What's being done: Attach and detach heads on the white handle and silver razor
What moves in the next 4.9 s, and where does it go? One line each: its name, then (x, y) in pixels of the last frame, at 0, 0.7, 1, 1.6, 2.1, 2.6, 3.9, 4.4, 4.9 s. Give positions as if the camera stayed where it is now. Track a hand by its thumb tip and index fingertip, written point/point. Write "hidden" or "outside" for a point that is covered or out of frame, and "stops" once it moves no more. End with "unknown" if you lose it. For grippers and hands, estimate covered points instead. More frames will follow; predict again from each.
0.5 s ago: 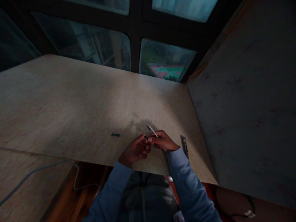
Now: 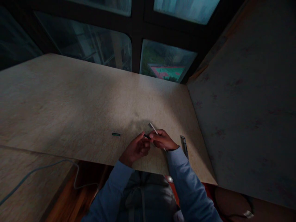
white toothbrush: (157, 134) (151, 135) (149, 136) (148, 135) (148, 135) (149, 134) stops
dark razor cartridge: (147, 136) (138, 127) (141, 128) stops
left hand: (145, 132)/(150, 141) (134, 126)/(142, 131) (137, 126)/(145, 130) (136, 126)/(143, 131) stops
right hand: (150, 135)/(150, 140) (149, 132)/(146, 136) (145, 134)/(146, 140) (145, 133)/(145, 139) (146, 132)/(145, 139) (147, 131)/(146, 138) (146, 132)/(145, 139) (146, 132)/(145, 139) (148, 130)/(147, 137)

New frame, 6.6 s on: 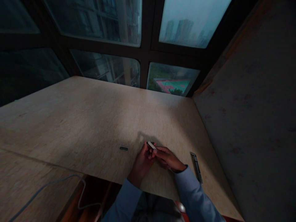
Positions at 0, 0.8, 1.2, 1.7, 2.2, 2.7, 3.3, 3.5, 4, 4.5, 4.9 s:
white toothbrush: (157, 150) (156, 153) (154, 162) (147, 173) (170, 190) (207, 194) (221, 180) (218, 176) (215, 173) (214, 169) (214, 169)
dark razor cartridge: (150, 143) (149, 142) (149, 142) (150, 143) (150, 142) (149, 143) (149, 142) (148, 142) (149, 142) (156, 145) (174, 150)
silver and black razor handle: (197, 167) (197, 167) (197, 167) (197, 167) (197, 167) (197, 167) (197, 167) (197, 167) (197, 167) (197, 166) (198, 173)
left hand: (146, 141)/(154, 146) (145, 140)/(151, 146) (145, 140)/(153, 144) (147, 141)/(153, 145) (147, 140)/(153, 144) (147, 140)/(154, 144) (145, 141)/(153, 143) (145, 141)/(153, 143) (145, 141)/(154, 143) (153, 142)/(160, 146) (170, 148)/(177, 152)
right hand: (154, 150)/(153, 157) (159, 149)/(157, 156) (161, 150)/(159, 156) (159, 150)/(157, 156) (174, 158)/(167, 160) (198, 174)/(193, 172) (206, 163)/(204, 169) (200, 160)/(201, 165) (200, 157)/(201, 161) (195, 162)/(195, 164) (197, 169)/(195, 170)

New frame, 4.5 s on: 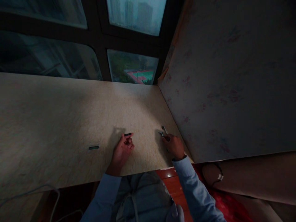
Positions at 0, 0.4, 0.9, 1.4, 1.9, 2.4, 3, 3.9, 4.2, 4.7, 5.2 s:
dark razor cartridge: (128, 134) (143, 133) (149, 137) (149, 138) stops
silver and black razor handle: (164, 140) (162, 145) (155, 149) (154, 150) (153, 150) (155, 149) stops
left hand: (124, 133)/(131, 135) (140, 133)/(147, 134) (146, 138)/(152, 137) (147, 139)/(150, 135) (146, 140)/(151, 135) (145, 140)/(152, 137) (147, 140)/(152, 136) (146, 141)/(150, 137) stops
right hand: (163, 138)/(164, 139) (162, 143)/(161, 144) (157, 146)/(154, 146) (155, 148)/(152, 146) stops

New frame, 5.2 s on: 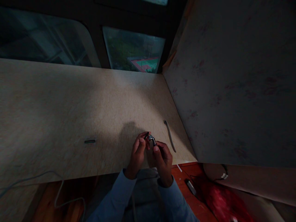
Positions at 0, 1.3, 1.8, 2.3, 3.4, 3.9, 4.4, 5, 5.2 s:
silver and black razor handle: (156, 147) (156, 148) (156, 149) (156, 149) (158, 151) (158, 151) (161, 148) (163, 142) (161, 143)
left hand: (143, 138)/(149, 134) (145, 140)/(151, 134) (146, 140)/(151, 135) (147, 138)/(151, 140) (148, 141)/(154, 146) (148, 140)/(151, 151) (148, 137)/(151, 142) (149, 139)/(150, 137) (151, 141)/(151, 136)
right hand: (156, 148)/(153, 144) (154, 149)/(151, 144) (155, 149)/(152, 146) (154, 149)/(151, 145) (156, 152)/(153, 148) (157, 152)/(154, 147) (158, 151)/(155, 143) (158, 141)/(155, 135) (157, 142)/(153, 137)

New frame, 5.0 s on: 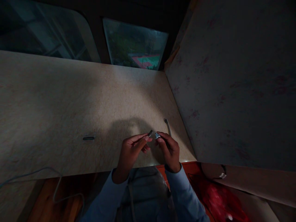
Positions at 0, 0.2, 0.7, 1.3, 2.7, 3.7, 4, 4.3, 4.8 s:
dark razor cartridge: (150, 134) (152, 134) (149, 137) (148, 139) (151, 140) (154, 141) (154, 142) (155, 142) (158, 145)
silver and black razor handle: (163, 141) (161, 142) (160, 143) (159, 145) (160, 145) (163, 146) (163, 146) (164, 147) (168, 150)
left hand: (149, 137)/(149, 135) (151, 140)/(151, 134) (150, 144)/(152, 130) (147, 143)/(151, 132) (150, 144)/(154, 134) (154, 145)/(158, 136) (154, 145)/(158, 137) (155, 145)/(158, 137) (156, 148)/(161, 140)
right hand: (158, 140)/(155, 134) (157, 141)/(153, 135) (154, 143)/(151, 137) (154, 145)/(151, 138) (156, 146)/(153, 139) (156, 147)/(156, 143) (157, 147)/(157, 143) (157, 147)/(158, 143) (161, 149)/(161, 146)

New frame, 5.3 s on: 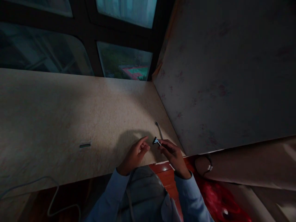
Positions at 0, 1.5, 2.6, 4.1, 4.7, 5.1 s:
dark razor cartridge: (154, 141) (157, 124) (161, 123) stops
silver and black razor handle: (163, 146) (165, 127) (165, 131) stops
left hand: (148, 145)/(148, 138) (143, 143)/(145, 139) stops
right hand: (160, 147)/(157, 142) (161, 127)/(161, 126) (162, 131)/(160, 135) (159, 131)/(158, 134) (157, 132)/(158, 132) (158, 134)/(157, 132)

